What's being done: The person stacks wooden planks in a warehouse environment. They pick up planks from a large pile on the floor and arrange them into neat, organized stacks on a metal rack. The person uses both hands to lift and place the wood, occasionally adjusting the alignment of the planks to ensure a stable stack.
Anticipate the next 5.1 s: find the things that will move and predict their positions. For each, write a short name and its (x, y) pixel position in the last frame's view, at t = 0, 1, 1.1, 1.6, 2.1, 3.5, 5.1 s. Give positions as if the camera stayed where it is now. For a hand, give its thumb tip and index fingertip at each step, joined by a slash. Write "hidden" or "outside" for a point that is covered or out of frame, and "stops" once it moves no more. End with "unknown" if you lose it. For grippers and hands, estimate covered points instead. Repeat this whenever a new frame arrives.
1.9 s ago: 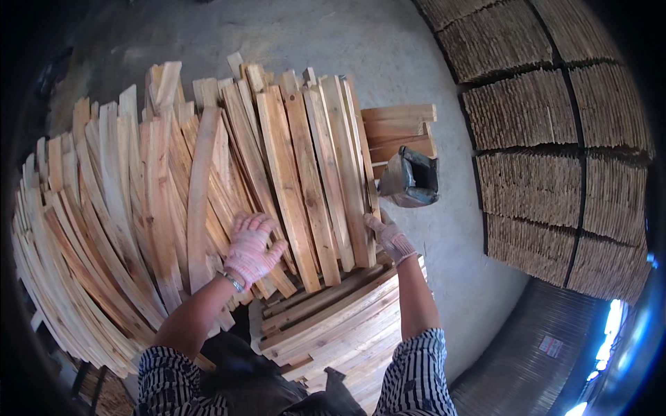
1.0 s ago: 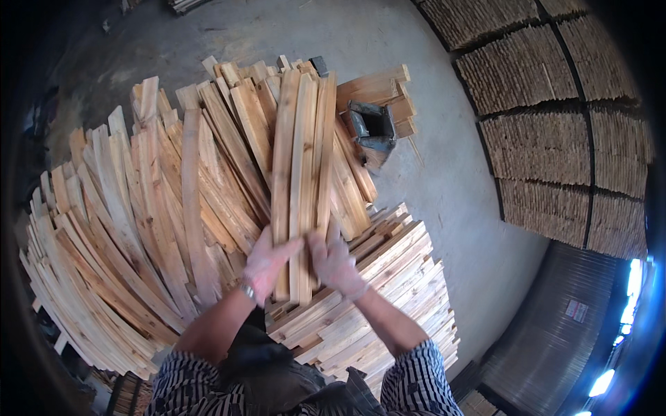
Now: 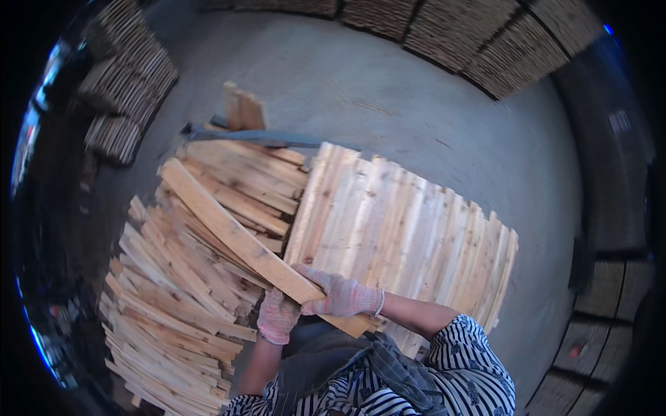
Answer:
bundle of pale wooden planks: (255, 252) (464, 210) (493, 227) (467, 256) (467, 260) hidden hidden
left hand: (282, 292)/(286, 277) (433, 224)/(427, 219) (438, 226)/(428, 226) (406, 269)/(396, 231) (403, 269)/(393, 229) (401, 269)/(389, 230) (291, 204)/(288, 206)
right hand: (304, 311)/(294, 267) (463, 275)/(474, 254) (470, 271)/(483, 260) (459, 276)/(475, 274) (458, 274)/(472, 265) (498, 261)/(497, 261) (504, 237)/(504, 243)

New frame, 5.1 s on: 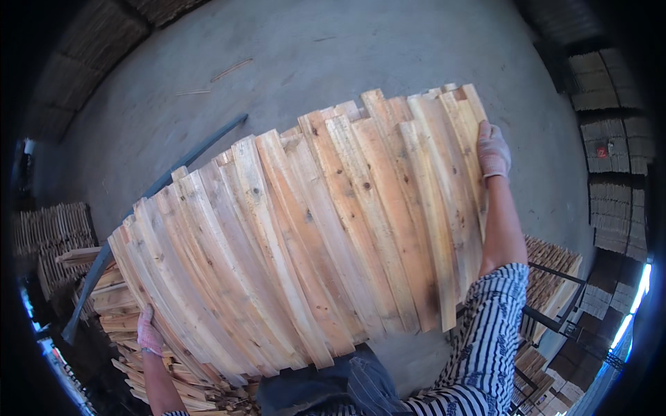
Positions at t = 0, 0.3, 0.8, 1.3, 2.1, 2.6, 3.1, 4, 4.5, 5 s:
thin yellowish wooden plank: (435, 218) (435, 218) (439, 224) (445, 221) (433, 291) (437, 290) (436, 292) (427, 297) (431, 289) (492, 296)
thin pinkish wooden plank: (140, 296) (140, 296) (140, 296) (160, 313) (270, 309) (269, 354) (250, 365) (229, 391) (242, 406) (261, 387)
left hand: (147, 304)/(156, 296) (154, 314)/(169, 310) (158, 313)/(175, 310) (162, 300)/(162, 299) (261, 291)/(257, 269) (260, 354)/(251, 308) (227, 349)/(222, 321) (210, 370)/(206, 359) (234, 384)/(235, 381) (261, 368)/(264, 361)
right hand: (486, 124)/(491, 130) (462, 188)/(481, 168) (428, 249)/(456, 225) (434, 258)/(447, 237) (447, 279)/(427, 271) (459, 281)/(431, 267) (459, 279)/(432, 268) (459, 283)/(435, 275) (462, 271)/(438, 264) (521, 265)/(496, 274)

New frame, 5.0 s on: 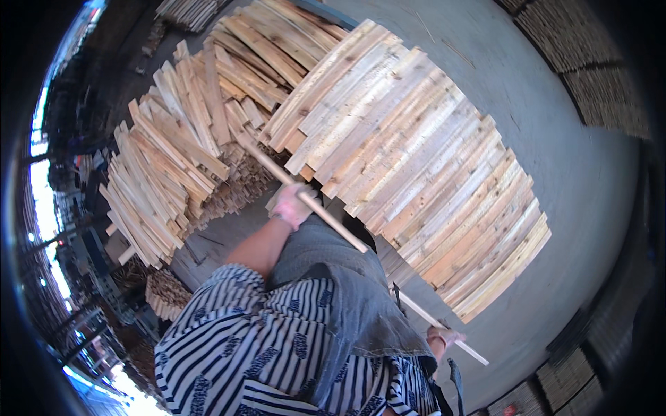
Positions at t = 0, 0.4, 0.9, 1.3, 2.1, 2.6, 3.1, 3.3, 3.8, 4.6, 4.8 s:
thin yellowish wooden plank: (439, 327) (480, 306) (498, 277) (504, 260) (489, 235) (479, 209) (472, 199) (467, 196) (465, 190) (475, 204) (453, 187)
thin pinkish wooden plank: (302, 193) (308, 192) (321, 188) (335, 186) (346, 186) (338, 174) (356, 178) (337, 185) (338, 185) (341, 186) (313, 195)
left hand: (300, 187)/(307, 187) (305, 177)/(320, 179) (314, 176)/(333, 174) (325, 178)/(346, 176) (345, 178)/(359, 179) (347, 194)/(337, 174) (366, 203)/(363, 191) (355, 208)/(350, 196) (354, 201)/(349, 194) (347, 188)/(351, 188) (312, 183)/(324, 187)
right hand: (467, 332)/(450, 321) (513, 313)/(492, 303) (536, 273)/(511, 266) (538, 252)/(510, 248) (525, 216)/(494, 219) (498, 185)/(474, 194) (480, 181)/(463, 189) (475, 181)/(458, 190) (466, 181)/(455, 188) (478, 198)/(460, 201) (453, 187)/(438, 191)

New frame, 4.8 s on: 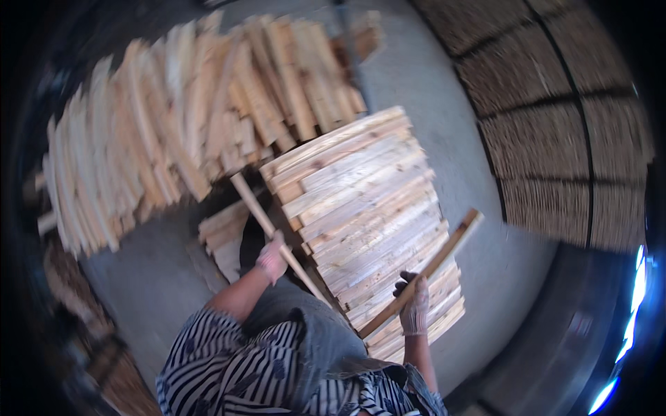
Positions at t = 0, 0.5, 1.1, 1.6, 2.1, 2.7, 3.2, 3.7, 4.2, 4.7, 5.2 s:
thin yellowish wooden plank: (421, 277) (430, 248) (414, 357) (356, 361) (361, 348) (388, 309) (416, 260) (386, 246) (385, 243) (478, 192) (447, 265)
thin pinkish wooden plank: (279, 244) (414, 225) (409, 342) (351, 350) (355, 341) (386, 305) (419, 260) (393, 248) (389, 248) (457, 185) (446, 247)
bunch of light wooden slats: hidden hidden hidden hidden hidden hidden (177, 140) (179, 135) (176, 123) (409, 84) (443, 238)
left hand: (284, 234)/(290, 240) (411, 233)/(405, 224) (428, 288)/(425, 275) (375, 281)/(389, 254) (369, 284)/(384, 259) (378, 265)/(371, 250) (212, 156)/(182, 157) (191, 145)/(174, 144) (185, 126)/(174, 124) (398, 186)/(399, 149) (421, 271)/(431, 232)
right hand: (424, 277)/(406, 276) (403, 257)/(409, 235) (414, 345)/(412, 341) (357, 354)/(347, 349) (361, 344)/(355, 340) (386, 367)/(385, 369) (404, 279)/(425, 266) (378, 265)/(394, 257) (376, 265)/(392, 259) (445, 219)/(461, 205) (408, 261)/(427, 241)

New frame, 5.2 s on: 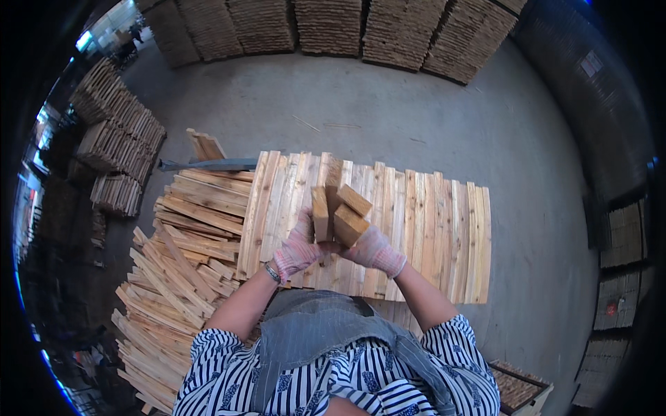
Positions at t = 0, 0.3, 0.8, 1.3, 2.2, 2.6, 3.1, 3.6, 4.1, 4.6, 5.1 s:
thin yellowish wooden plank: (351, 224) (347, 193) (438, 225) (424, 253) (440, 196) stops
thin pinkish wooden plank: (354, 206) (351, 191) (435, 227) (422, 256) (439, 200) (435, 200) hidden hidden hidden hidden hidden
bunch of light wooden slats: (325, 213) (321, 196) (313, 189) (319, 178) (321, 173) (316, 174) (312, 167) (324, 163) stops
bunch of orange-tan planks: hidden hidden hidden hidden hidden hidden hidden (164, 307) (156, 308) (155, 308) (145, 307)
bunch of pinkish-brown planks: (182, 258) (182, 258) (182, 258) (182, 258) (182, 258) (182, 258) (182, 258) (182, 258) (182, 258) (182, 258) (171, 238)
left hand: (340, 249)/(326, 214) (336, 227)/(326, 200) (317, 199)/(323, 185) (322, 195)/(336, 175) (325, 182)/(336, 163) (316, 181)/(324, 163) (327, 182)/(327, 175) (247, 299)/(223, 303) (185, 295)/(175, 312) (180, 314)/(179, 314) (176, 323)/(179, 324)
right hand: (334, 249)/(334, 221) (341, 229)/(345, 209) (442, 249)/(451, 236) (437, 278)/(443, 260) (448, 204)/(443, 194) (439, 195)/(437, 190) (444, 195)/(440, 185) (377, 265)/(375, 248) (345, 291)/(345, 285) (202, 263)/(208, 247) (199, 263)/(205, 242)

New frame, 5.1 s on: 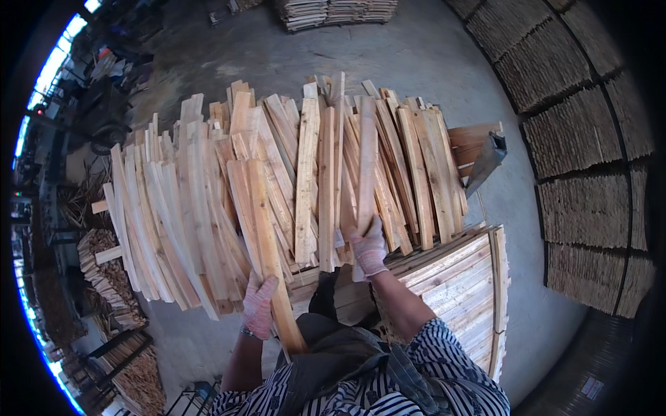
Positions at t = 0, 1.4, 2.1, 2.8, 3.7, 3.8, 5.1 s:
bunch of orange-tan planks: (265, 250) (538, 350) (473, 367) (436, 344) (438, 346) (430, 338) hidden
bunch of pinkish-brown planks: (356, 172) (525, 299) (474, 381) (434, 379) (426, 394) (425, 390) hidden
left hand: (272, 279)/(260, 265) (478, 357)/(488, 339) (446, 345)/(457, 341) (417, 326)/(418, 323) (417, 327)/(420, 325) (415, 326)/(421, 324) (247, 287)/(237, 284)
right hand: (349, 227)/(374, 213) (461, 352)/(481, 336) (454, 391)/(465, 389) (424, 393)/(433, 388) (420, 402)/(430, 395) (422, 401)/(430, 395) (230, 238)/(255, 211)

